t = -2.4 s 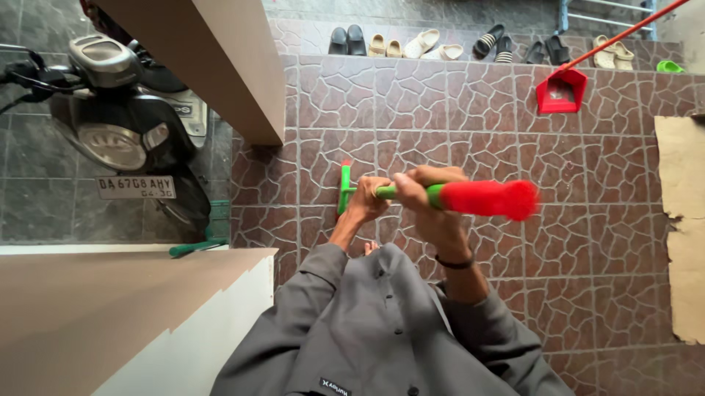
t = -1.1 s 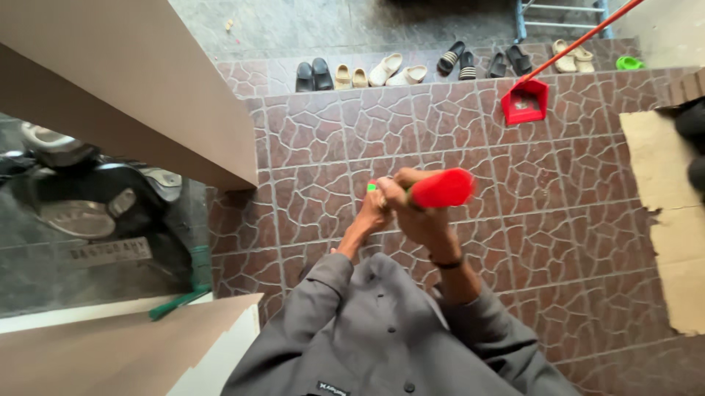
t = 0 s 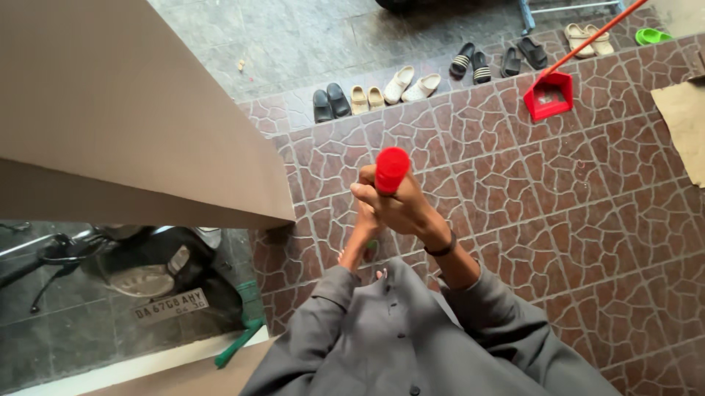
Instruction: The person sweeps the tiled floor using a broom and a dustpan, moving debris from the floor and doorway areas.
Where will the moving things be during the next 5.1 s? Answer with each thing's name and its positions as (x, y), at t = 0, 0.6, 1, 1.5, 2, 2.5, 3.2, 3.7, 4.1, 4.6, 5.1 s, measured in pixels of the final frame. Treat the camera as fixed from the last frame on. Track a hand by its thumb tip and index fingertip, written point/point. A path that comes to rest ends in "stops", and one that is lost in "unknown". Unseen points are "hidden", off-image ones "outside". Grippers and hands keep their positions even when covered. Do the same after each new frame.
green and red broom: (378, 211) (372, 170) (353, 121) (407, 106) (421, 82) (440, 80) (428, 28) (438, 10) (497, 32) (511, 2) (515, 19)
left hand: (393, 208)/(390, 198) (386, 169)/(382, 172) (364, 123)/(354, 129) (409, 131)/(405, 131) (417, 104)/(417, 105) (439, 113)/(438, 110) (433, 73)/(437, 74) (447, 45)/(436, 50) (489, 81)/(490, 82) (497, 54)/(496, 55) (506, 63)/(499, 65)
right hand: (353, 187)/(374, 196) (364, 149)/(378, 164) (356, 103)/(360, 116) (414, 36)/(419, 59) (456, 26)/(456, 54) (473, 15)/(470, 41) outside outside outside outside outside

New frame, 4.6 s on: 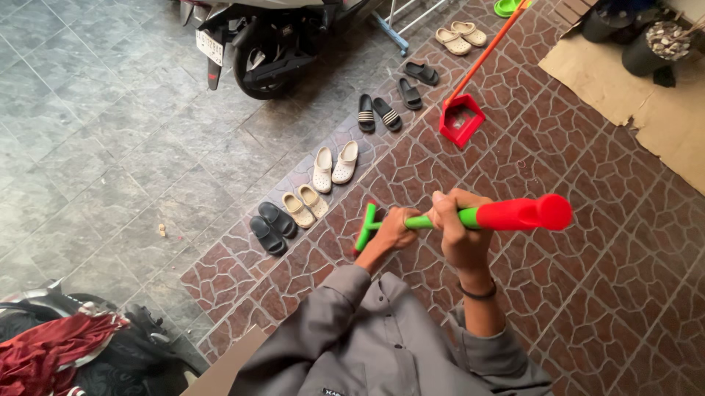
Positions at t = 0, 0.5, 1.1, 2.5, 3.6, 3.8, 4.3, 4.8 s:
green and red broom: (411, 222) (420, 213) (445, 210) (477, 138) (545, 122) (547, 112) (521, 110) (552, 128)
left hand: (418, 227)/(417, 226) (428, 215)/(421, 216) (445, 221)/(447, 217) (473, 172)/(471, 171) (528, 162)/(521, 161) (526, 149)/(522, 149) (500, 140)/(496, 139) (535, 170)/(532, 165)
right hand: (441, 194)/(449, 224) (464, 191)/(471, 219) (483, 175)/(490, 202) (521, 88)/(523, 94) (591, 53)/(582, 72) (622, 52)/(614, 71) (610, 80)/(614, 95) (587, 77)/(595, 89)

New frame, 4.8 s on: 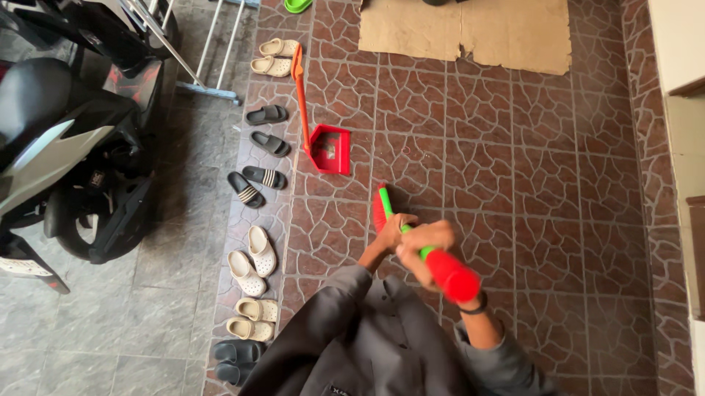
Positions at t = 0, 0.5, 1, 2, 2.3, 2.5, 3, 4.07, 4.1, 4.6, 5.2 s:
green and red broom: (405, 231) (388, 230) (348, 272) (396, 371) (389, 394) (397, 394) outside outside outside outside outside
left hand: (419, 235)/(413, 227) (404, 233)/(404, 223) (370, 270)/(360, 269) (402, 361)/(407, 352) (389, 380)/(388, 374) (398, 374)/(405, 366) outside/(415, 391) outside outside outside outside
right hand: (399, 248)/(415, 256) (387, 234)/(395, 243) (381, 257)/(391, 284) outside outside outside outside outside outside outside outside

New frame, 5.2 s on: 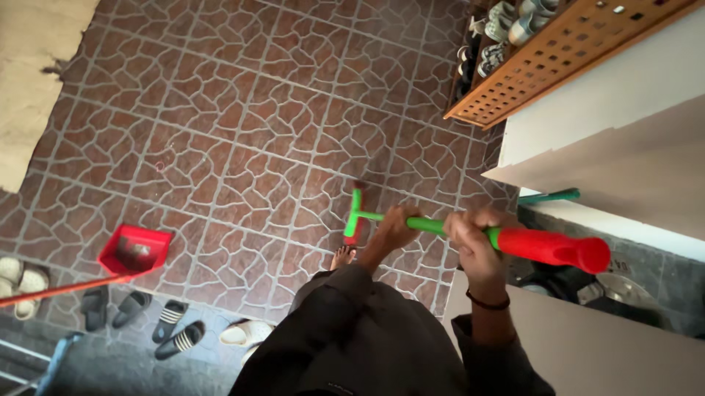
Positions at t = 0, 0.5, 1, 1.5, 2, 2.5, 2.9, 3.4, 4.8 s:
green and red broom: (412, 222) (409, 196) (512, 152) (483, 141) (522, 108) (536, 25) (481, 38) outside outside
left hand: (420, 222)/(420, 221) (413, 202)/(413, 202) (509, 170)/(504, 170) (466, 160)/(466, 159) (501, 129)/(498, 130) (518, 64)/(515, 65) (468, 67)/(464, 72) (524, 0)/(518, 5) outside
right hand: (462, 222)/(472, 234) (494, 197)/(497, 206) (608, 129)/(597, 139) (576, 118)/(581, 134) (653, 74)/(655, 87) outside outside outside outside

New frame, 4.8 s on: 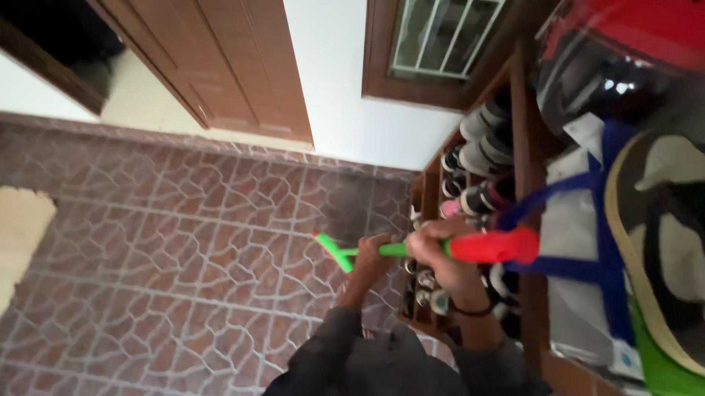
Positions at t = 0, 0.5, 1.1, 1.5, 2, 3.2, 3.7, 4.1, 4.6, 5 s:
green and red broom: (383, 250) (359, 196) (349, 181) (357, 121) (343, 125) (252, 90) (215, 117) (164, 49) (139, 59) (126, 92)
left hand: (399, 248)/(391, 249) (374, 204)/(373, 203) (359, 192)/(356, 199) (368, 139)/(360, 142) (350, 143)/(348, 144) (276, 105)/(273, 106) (242, 137)/(237, 136) (209, 81)/(206, 79) (182, 86)/(180, 91) (157, 116)/(158, 117)
right hand: (415, 236)/(420, 250) (358, 166)/(365, 179) (370, 123)/(382, 134) (354, 92)/(371, 92) (358, 71)/(367, 78) (235, 25)/(257, 20) (203, 38)/(220, 38) outside outside (87, 17)/(109, 16)

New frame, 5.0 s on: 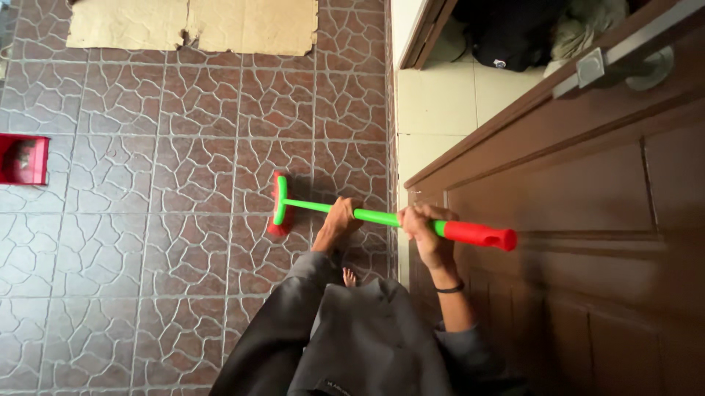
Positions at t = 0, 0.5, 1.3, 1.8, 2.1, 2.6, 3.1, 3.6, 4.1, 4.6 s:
green and red broom: (358, 213) (400, 167) (347, 115) (413, 22) (410, 7) (369, 26) outside outside outside outside
left hand: (361, 212)/(360, 213) (412, 182)/(414, 177) (356, 137)/(354, 135) (425, 53)/(415, 60) (422, 42)/(415, 46) (377, 54)/(371, 63) outside outside outside outside
right hand: (411, 212)/(423, 232) (450, 116)/(466, 150) (405, 68)/(416, 90) outside outside outside outside outside outside outside

